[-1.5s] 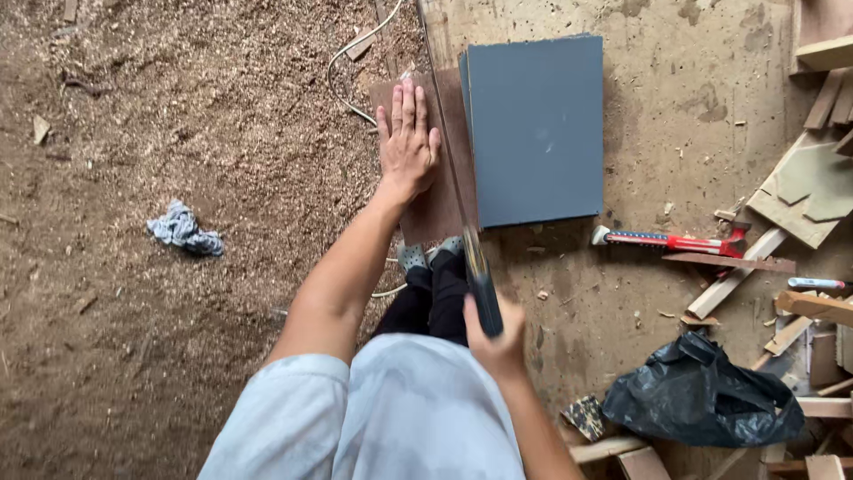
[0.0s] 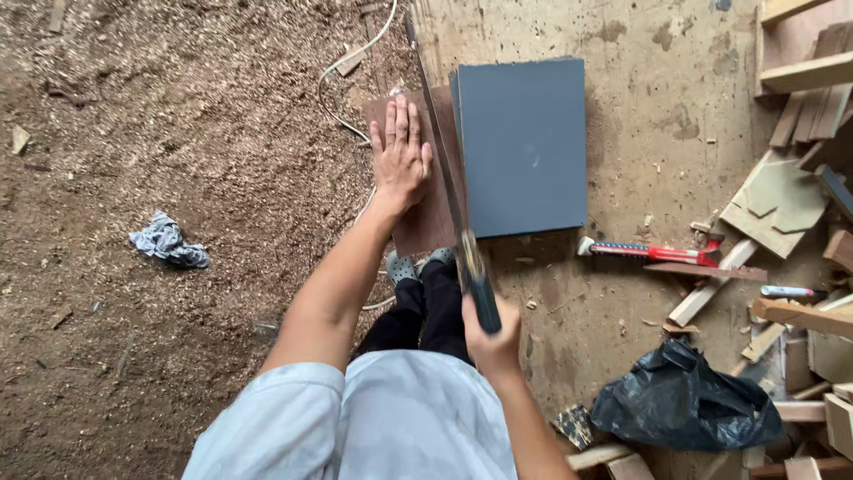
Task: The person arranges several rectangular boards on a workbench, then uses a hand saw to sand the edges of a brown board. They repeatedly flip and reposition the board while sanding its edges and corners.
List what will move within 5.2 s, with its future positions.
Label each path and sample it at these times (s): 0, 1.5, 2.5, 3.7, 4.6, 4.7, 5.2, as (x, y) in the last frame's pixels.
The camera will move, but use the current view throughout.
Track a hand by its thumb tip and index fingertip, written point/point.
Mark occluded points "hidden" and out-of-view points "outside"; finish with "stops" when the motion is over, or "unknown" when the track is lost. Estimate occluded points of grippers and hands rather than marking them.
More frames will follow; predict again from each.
hand saw with dark handle: (453, 200) (434, 148) (461, 195) (460, 207) (439, 135) (439, 122) (440, 137)
left hand: (427, 147)/(411, 108) (435, 200)/(418, 125) stops
right hand: (466, 298)/(474, 319) (437, 204)/(445, 219) (479, 299)/(486, 316) (471, 301)/(479, 318) (452, 217)/(457, 236) (448, 206)/(459, 226) (453, 219)/(462, 235)

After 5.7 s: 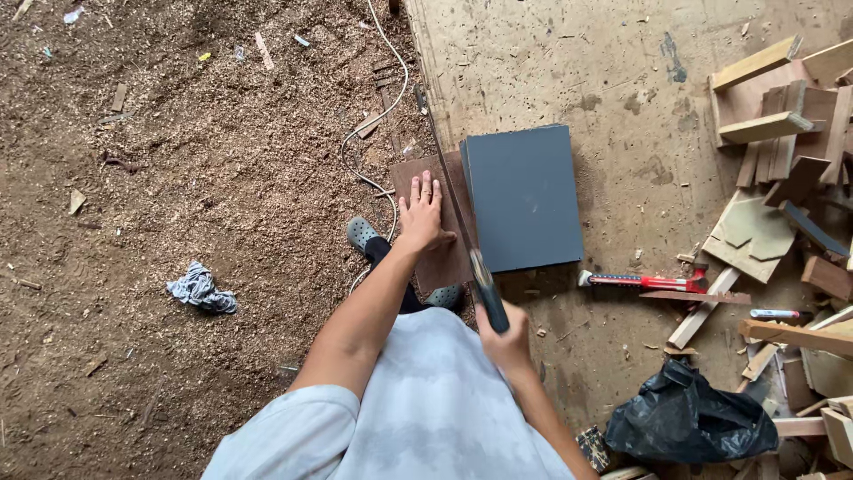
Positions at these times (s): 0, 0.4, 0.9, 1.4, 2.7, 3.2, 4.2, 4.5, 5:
hand saw with dark handle: (462, 229) (460, 212) (451, 181) (454, 199) (467, 216) (472, 247) (455, 178) (472, 245) (454, 204)
right hand: (479, 306)/(485, 320) (474, 286)/(483, 299) (462, 244)/(470, 260) (470, 269)/(478, 284) (483, 288)/(486, 302) (484, 317)/(490, 331) (466, 240)/(474, 256) (489, 327)/(494, 339) (463, 271)/(471, 286)

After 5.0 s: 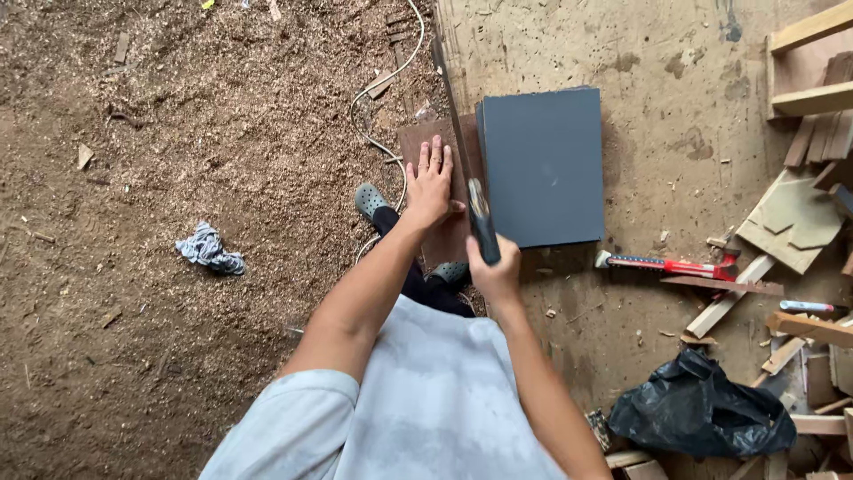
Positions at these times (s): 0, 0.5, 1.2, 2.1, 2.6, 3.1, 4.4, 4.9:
hand saw with dark handle: (465, 164) (469, 156) (471, 150) (482, 217) (469, 185) (465, 149) (468, 158) (467, 175)
right hand: (472, 238)/(479, 254) (477, 226)/(484, 241) (476, 226)/(483, 240) (494, 306)/(499, 319) (481, 259)/(486, 273) (473, 228)/(480, 244) (476, 237)/(484, 252) (472, 249)/(477, 261)

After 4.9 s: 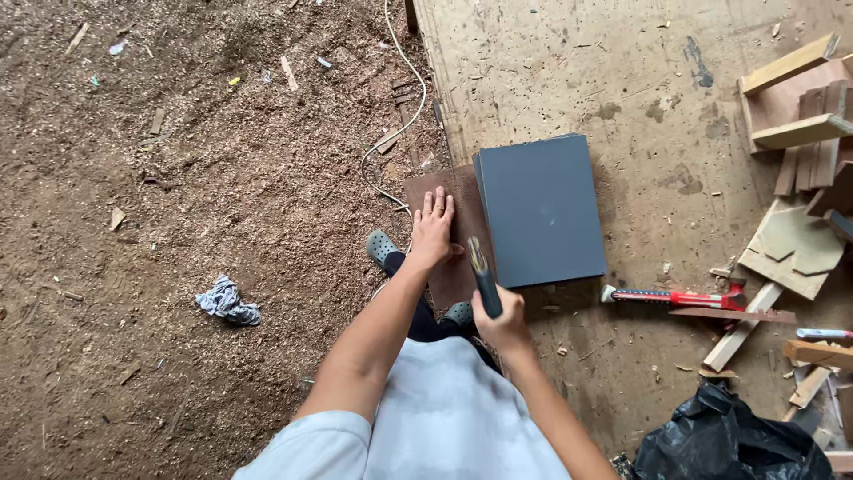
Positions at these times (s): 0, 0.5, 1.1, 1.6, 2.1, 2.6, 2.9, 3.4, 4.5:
hand saw with dark handle: (468, 224) (477, 250) (483, 265) (486, 269) (473, 246) (465, 213) (484, 273) (471, 238) (464, 203)
right hand: (476, 294)/(482, 305) (491, 326)/(498, 342) (498, 349)/(504, 363) (501, 356)/(502, 368) (487, 319)/(496, 337) (479, 276)/(488, 293) (501, 358)/(508, 374) (488, 313)/(495, 330) (480, 264)/(491, 280)

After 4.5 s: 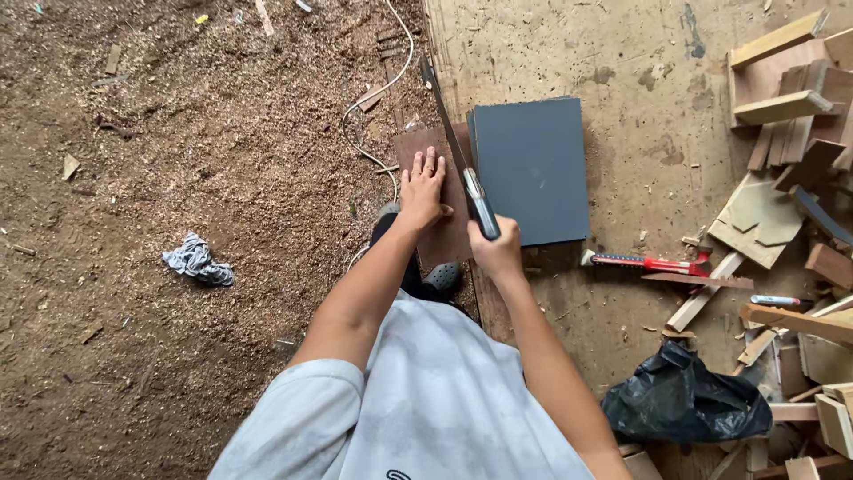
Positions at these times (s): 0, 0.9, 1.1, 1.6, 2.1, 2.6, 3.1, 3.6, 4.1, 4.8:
hand saw with dark handle: (458, 156) (454, 144) (475, 208) (450, 144) (468, 198) (472, 221) (458, 166) (464, 169) (472, 218) (471, 178)
right hand: (471, 220)/(481, 236) (463, 215)/(473, 230) (489, 293)/(490, 298) (456, 211)/(468, 219) (477, 275)/(485, 290) (485, 298)/(492, 314) (467, 234)/(473, 247) (471, 232)/(479, 245) (480, 290)/(485, 301) (494, 259)/(511, 239)

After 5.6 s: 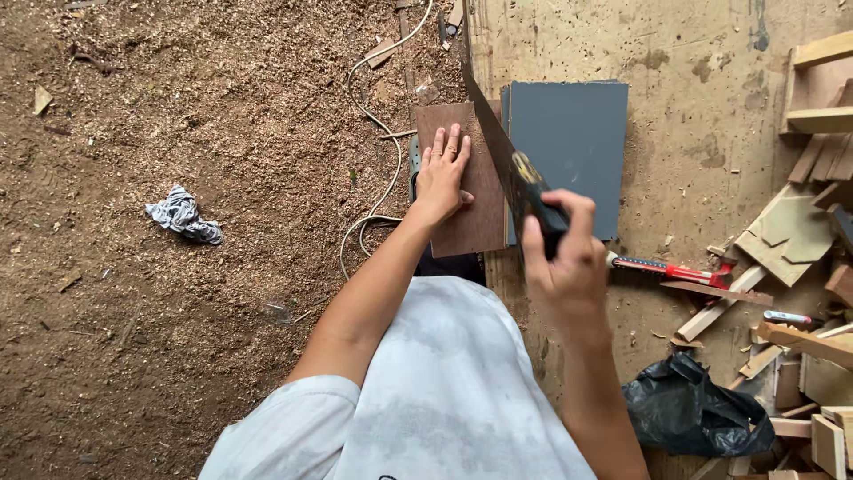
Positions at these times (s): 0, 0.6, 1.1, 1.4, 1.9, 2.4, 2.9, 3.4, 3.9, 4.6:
hand saw with dark handle: (503, 149) (521, 149) (505, 118) (523, 139) (529, 132) (484, 97) (496, 109) (477, 77) (518, 98) (525, 102)
right hand: (534, 219)/(555, 197) (569, 204)/(615, 160) (532, 159)/(582, 103) (571, 179)/(629, 119) (564, 179)/(629, 114) (496, 148)/(526, 97) (514, 151)/(542, 97) (497, 146)/(523, 98) (574, 117)/(608, 63) (594, 124)/(619, 66)

